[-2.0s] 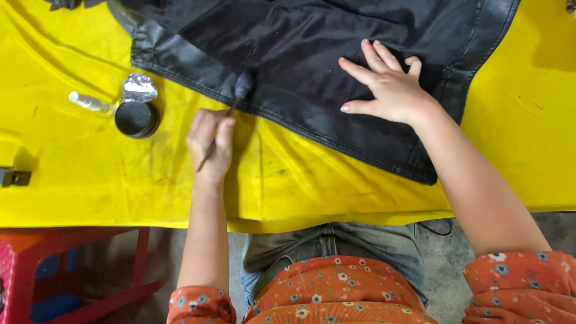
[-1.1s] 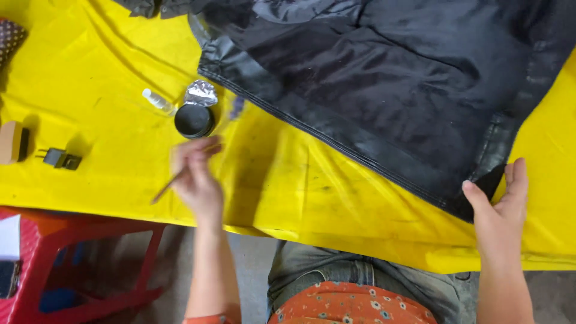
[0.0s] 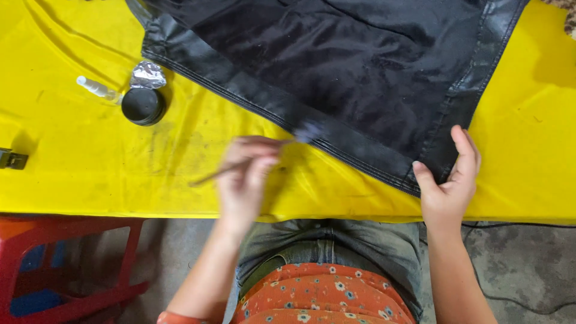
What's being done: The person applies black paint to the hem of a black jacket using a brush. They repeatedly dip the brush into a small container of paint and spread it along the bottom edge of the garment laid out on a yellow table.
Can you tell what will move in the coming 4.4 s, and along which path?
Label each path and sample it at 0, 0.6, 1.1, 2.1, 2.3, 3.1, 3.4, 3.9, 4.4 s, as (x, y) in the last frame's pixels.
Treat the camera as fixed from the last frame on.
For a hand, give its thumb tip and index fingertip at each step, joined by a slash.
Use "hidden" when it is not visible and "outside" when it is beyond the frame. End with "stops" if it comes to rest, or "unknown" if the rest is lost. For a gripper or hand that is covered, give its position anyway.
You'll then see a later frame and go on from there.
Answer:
wooden-handled dauber brush: (259, 157) (335, 162) (352, 188) (367, 193) (298, 174) (369, 194) (356, 187) (375, 189) (359, 180)
left hand: (267, 155)/(273, 155) (357, 170)/(352, 169) (364, 193)/(361, 194) (372, 200)/(366, 202) (315, 166)/(313, 175) (379, 195)/(367, 201) (374, 185)/(364, 191) (384, 181)/(382, 188) (372, 166)/(375, 177)
right hand: (421, 161)/(457, 130) (418, 167)/(425, 139) (419, 167)/(419, 144) (418, 168)/(413, 149) stops

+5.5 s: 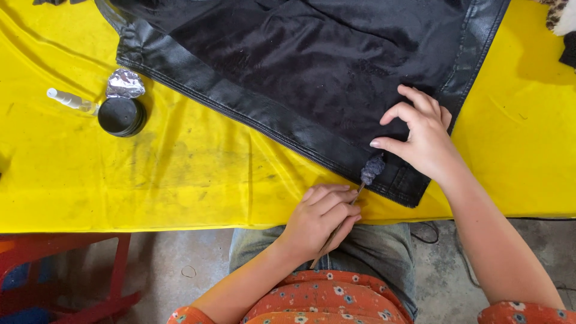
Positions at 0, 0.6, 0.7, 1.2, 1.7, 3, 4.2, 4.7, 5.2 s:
wooden-handled dauber brush: (349, 205) (321, 181) (322, 181) (322, 177) (322, 177) (89, 163) (328, 200) (344, 202) (207, 149)
left hand: (360, 213)/(361, 211) (332, 179)/(333, 185) (335, 175)/(333, 181) (333, 169)/(334, 173) (331, 170)/(334, 173) (88, 147)/(90, 155) (332, 199)/(338, 193) (347, 205)/(352, 202) (219, 136)/(225, 134)
right hand: (376, 144)/(385, 126) (376, 137)/(385, 135) (376, 138)/(385, 135) (377, 138)/(384, 136) (377, 138)/(384, 136) (374, 139)/(384, 138) (341, 115)/(338, 84) (341, 114)/(337, 86) (322, 118)/(327, 68)

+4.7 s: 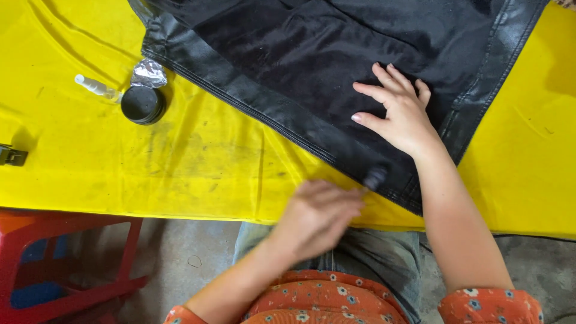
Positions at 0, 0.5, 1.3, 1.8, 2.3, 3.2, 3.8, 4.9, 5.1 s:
wooden-handled dauber brush: (351, 203) (220, 142) (168, 90) (262, 160) (343, 204) (316, 192) (296, 187) (318, 184) (357, 210)
black leather jacket: (347, 76) (347, 76) (320, 32) (329, 57) (340, 74) stops
left hand: (354, 206)/(358, 205) (233, 130)/(238, 129) (176, 78)/(182, 73) (257, 167)/(265, 166) (343, 216)/(348, 211) (326, 196)/(331, 192) (304, 197)/(308, 195) (327, 191)/(329, 186) (360, 221)/(363, 217)
right hand: (355, 116)/(353, 88) (335, 118)/(344, 69) (227, 36)/outside (311, 56)/(298, 42) (346, 132)/(334, 97) (342, 127)/(335, 95) (342, 126)/(336, 94) (345, 119)/(336, 94) (345, 119)/(335, 94)

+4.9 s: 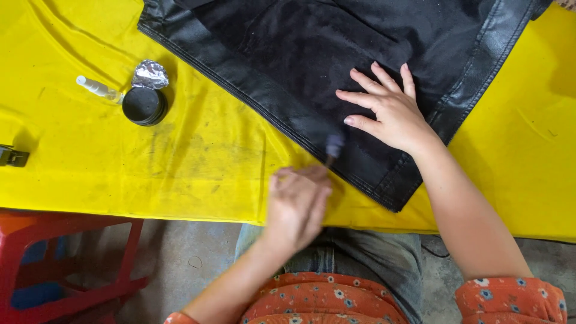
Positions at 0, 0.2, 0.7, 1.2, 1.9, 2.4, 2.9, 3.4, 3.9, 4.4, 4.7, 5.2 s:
wooden-handled dauber brush: (320, 184) (359, 210) (354, 210) (321, 193) (356, 208) (343, 195) (325, 179) (335, 209) (304, 175) (317, 184) (325, 183) (273, 173)
left hand: (328, 192)/(331, 187) (362, 222)/(365, 218) (354, 222)/(356, 220) (326, 208)/(329, 205) (362, 218)/(362, 216) (353, 206)/(351, 205) (334, 189)/(335, 187) (341, 214)/(345, 216) (311, 181)/(314, 183) (320, 181)/(324, 185) (332, 192)/(328, 198) (278, 168)/(281, 175)
right hand: (347, 119)/(337, 94) (346, 119)/(337, 94) (346, 121)/(340, 97) (345, 121)/(341, 96) (347, 121)/(342, 97) (347, 120)/(342, 98) (347, 120)/(341, 96) (345, 154)/(340, 96) (352, 136)/(341, 95) (355, 125)/(342, 97) stops

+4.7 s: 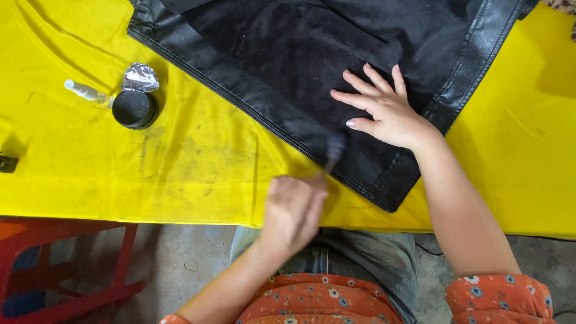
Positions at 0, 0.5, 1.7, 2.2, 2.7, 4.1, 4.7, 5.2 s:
wooden-handled dauber brush: (318, 184) (265, 175) (345, 203) (348, 199) (349, 201) (341, 190) (342, 201) (325, 214)
left hand: (324, 193)/(320, 199) (270, 170)/(274, 177) (356, 209)/(353, 209) (357, 204)/(351, 206) (357, 204)/(350, 209) (349, 195)/(347, 200) (347, 205)/(346, 204) (329, 219)/(329, 217)

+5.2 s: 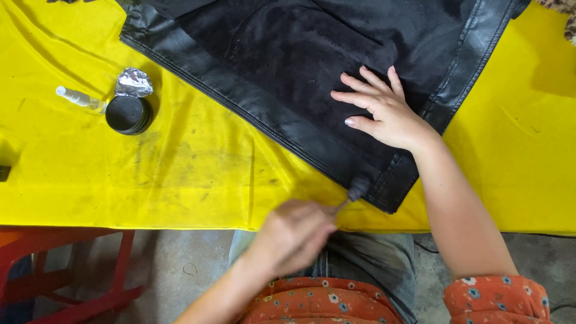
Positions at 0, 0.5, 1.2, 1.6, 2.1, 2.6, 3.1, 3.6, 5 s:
wooden-handled dauber brush: (324, 220) (325, 227) (287, 199) (299, 203) (299, 179) (294, 174) (280, 185) (306, 204) (284, 175)
left hand: (329, 224)/(329, 221) (329, 229)/(330, 226) (294, 202)/(294, 203) (302, 206)/(306, 208) (304, 179)/(309, 182) (295, 168)/(301, 172) (286, 182)/(291, 187) (306, 205)/(311, 205) (287, 176)/(292, 179)

